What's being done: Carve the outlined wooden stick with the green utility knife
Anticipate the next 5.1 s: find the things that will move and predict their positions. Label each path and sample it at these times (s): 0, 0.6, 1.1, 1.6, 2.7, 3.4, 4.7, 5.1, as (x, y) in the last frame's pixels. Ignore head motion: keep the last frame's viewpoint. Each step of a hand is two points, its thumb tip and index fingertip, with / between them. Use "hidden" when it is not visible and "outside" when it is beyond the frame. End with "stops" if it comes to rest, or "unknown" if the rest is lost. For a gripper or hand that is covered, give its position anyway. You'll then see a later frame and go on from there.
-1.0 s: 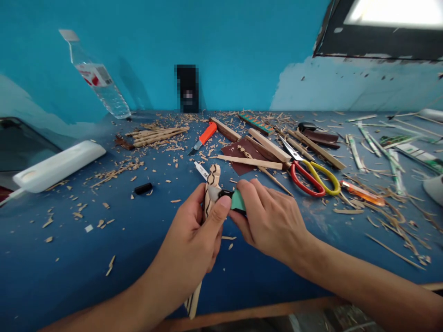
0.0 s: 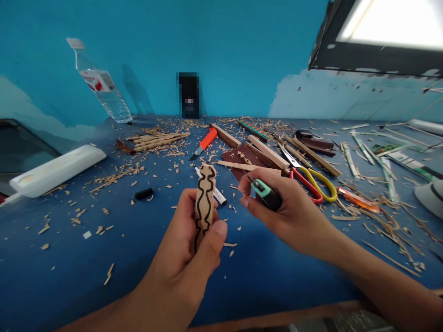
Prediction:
outlined wooden stick: (204, 212) (217, 215) (207, 219) (226, 214) (252, 171) (240, 210) hidden hidden
green and black utility knife: (267, 195) (253, 220) (264, 219) (278, 219) (255, 232) (288, 196) hidden hidden
left hand: (222, 212)/(216, 216) (227, 226)/(224, 231) (211, 195)/(214, 198) (209, 207)/(203, 201) (218, 212)/(215, 268) (224, 247)/(208, 282) unknown
right hand: (243, 199)/(243, 198) (245, 219)/(247, 221) (233, 239)/(236, 224) (253, 234)/(260, 230) (248, 231)/(242, 231) (263, 165)/(263, 173) unknown

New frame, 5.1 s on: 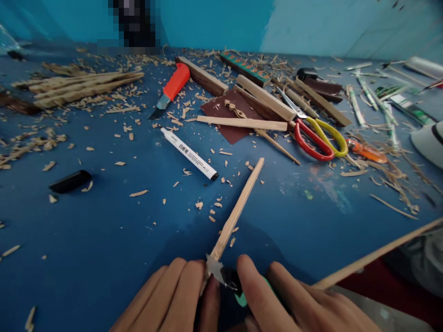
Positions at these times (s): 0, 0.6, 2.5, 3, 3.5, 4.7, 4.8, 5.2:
outlined wooden stick: hidden (232, 220) hidden (232, 224) (225, 209) (233, 203) stops
green and black utility knife: hidden (258, 283) (261, 266) (260, 268) (262, 228) (249, 228) stops

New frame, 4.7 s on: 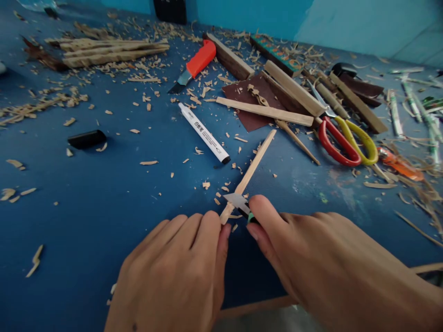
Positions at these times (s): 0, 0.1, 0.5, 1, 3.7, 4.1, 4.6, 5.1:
outlined wooden stick: (240, 189) (239, 190) (239, 192) (240, 190) (232, 192) (233, 189) (229, 196) (231, 178)
green and black utility knife: (253, 217) (253, 218) (253, 217) (311, 287) (261, 243) (306, 255) (308, 206) (335, 158)
left hand: (219, 232)/(217, 257) (221, 232)/(219, 259) (221, 233)/(218, 260) (226, 238)/(217, 260) (210, 240)/(214, 252) (213, 238)/(213, 260) (222, 239)/(212, 269) (183, 208)/(175, 226)
right hand: (268, 228)/(251, 221) (268, 231)/(253, 231) (262, 234)/(255, 231) (267, 222)/(259, 231) (266, 247)/(247, 228) (267, 246)/(245, 224) (304, 219)/(288, 201) (300, 169)/(284, 160)

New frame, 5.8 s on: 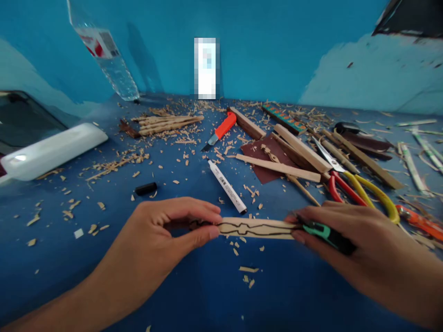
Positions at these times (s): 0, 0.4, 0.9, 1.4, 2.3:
outlined wooden stick: (246, 228) (236, 229) (220, 217) hidden (225, 226)
green and black utility knife: (325, 235) (311, 253) (338, 268) (339, 265) (287, 241)
left hand: (223, 225)/(222, 222) (208, 214)/(200, 228) (226, 222)/(244, 184) (218, 253)/(234, 280) (242, 236)/(238, 238)
right hand: (294, 229)/(284, 225) (300, 245)/(278, 232) (287, 256)/(282, 259) (297, 278)/(280, 241) (290, 251)/(270, 245)

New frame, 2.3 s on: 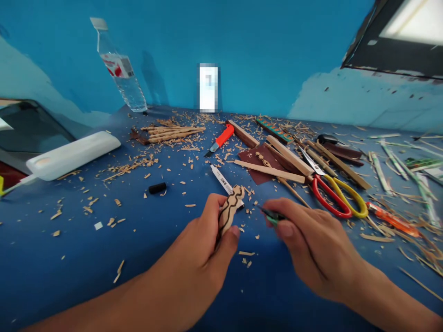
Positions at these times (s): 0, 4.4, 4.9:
outlined wooden stick: (228, 212) hidden (239, 208)
green and black utility knife: (273, 218) (238, 226) (284, 245)
right hand: (275, 223)/(262, 222) (223, 222)/(228, 230) (264, 211)/(269, 228)

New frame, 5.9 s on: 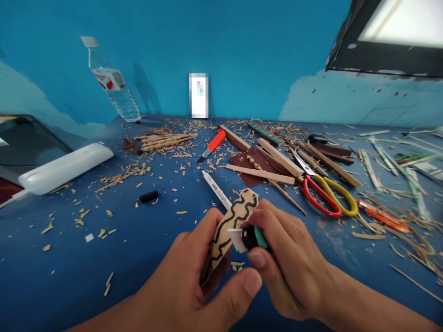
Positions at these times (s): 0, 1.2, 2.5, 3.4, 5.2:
outlined wooden stick: (226, 231) (221, 215) (224, 224) (253, 222) hidden
green and black utility knife: (258, 238) (259, 222) (243, 233) (318, 243) (281, 219)
left hand: (261, 271)/(241, 256) (224, 217)/(225, 218) (245, 240)/(242, 236) (253, 227)/(257, 236) unknown
right hand: (251, 252)/(248, 246) (244, 232)/(245, 224) (239, 235)/(242, 234) (293, 210)/(287, 209) (274, 224)/(280, 232)

